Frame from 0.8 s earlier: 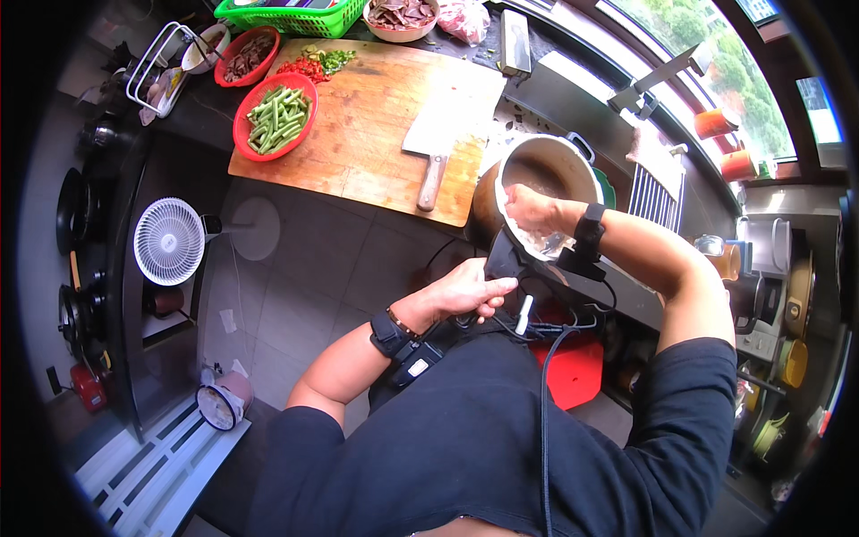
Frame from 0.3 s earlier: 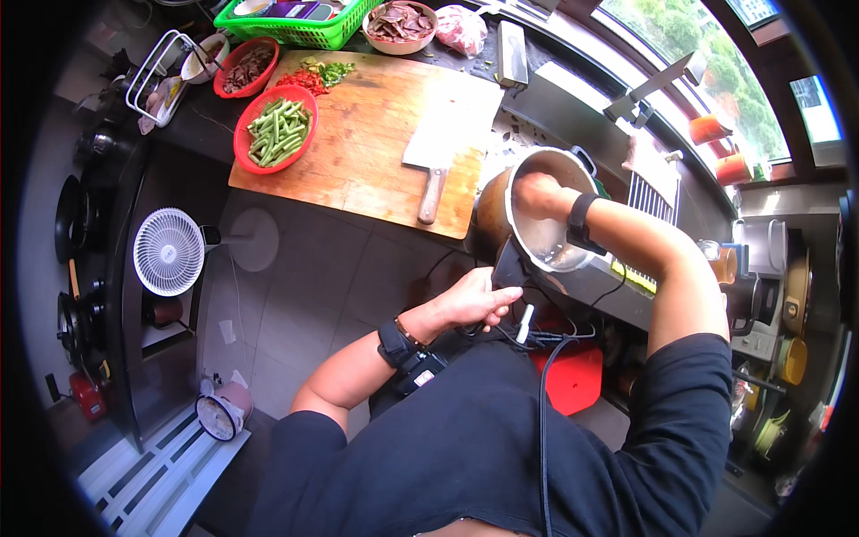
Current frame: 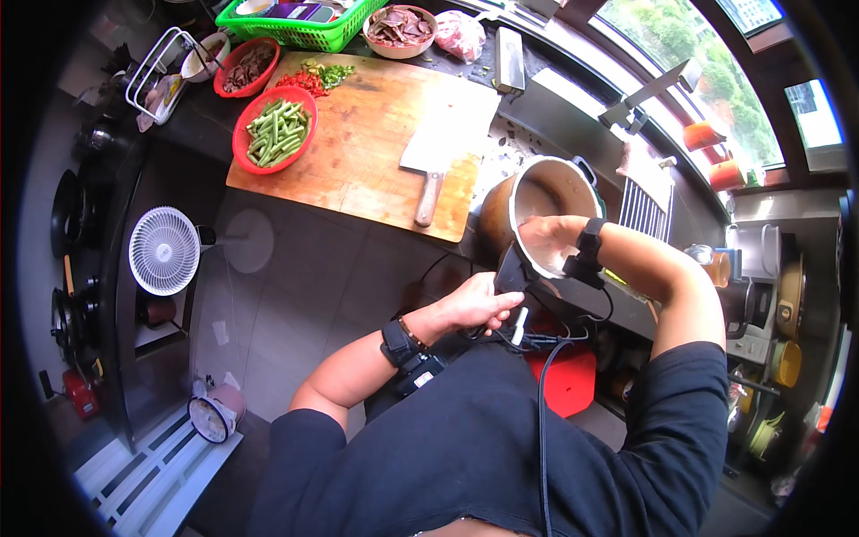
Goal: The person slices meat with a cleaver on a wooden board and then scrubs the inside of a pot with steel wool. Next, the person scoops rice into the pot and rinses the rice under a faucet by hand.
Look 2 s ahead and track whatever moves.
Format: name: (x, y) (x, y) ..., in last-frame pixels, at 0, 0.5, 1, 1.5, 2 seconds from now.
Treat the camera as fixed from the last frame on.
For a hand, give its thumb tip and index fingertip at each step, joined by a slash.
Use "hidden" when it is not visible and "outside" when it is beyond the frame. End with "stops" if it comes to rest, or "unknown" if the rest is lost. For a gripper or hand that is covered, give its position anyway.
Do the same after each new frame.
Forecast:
metal pressure cooker pot with black handle: (546, 217) (546, 215) (546, 216) (549, 213) (567, 217)
right hand: (516, 231)/(526, 242) (511, 231)/(514, 230) (530, 235)/(531, 240) (513, 228)/(512, 230) (519, 219)/(523, 223)

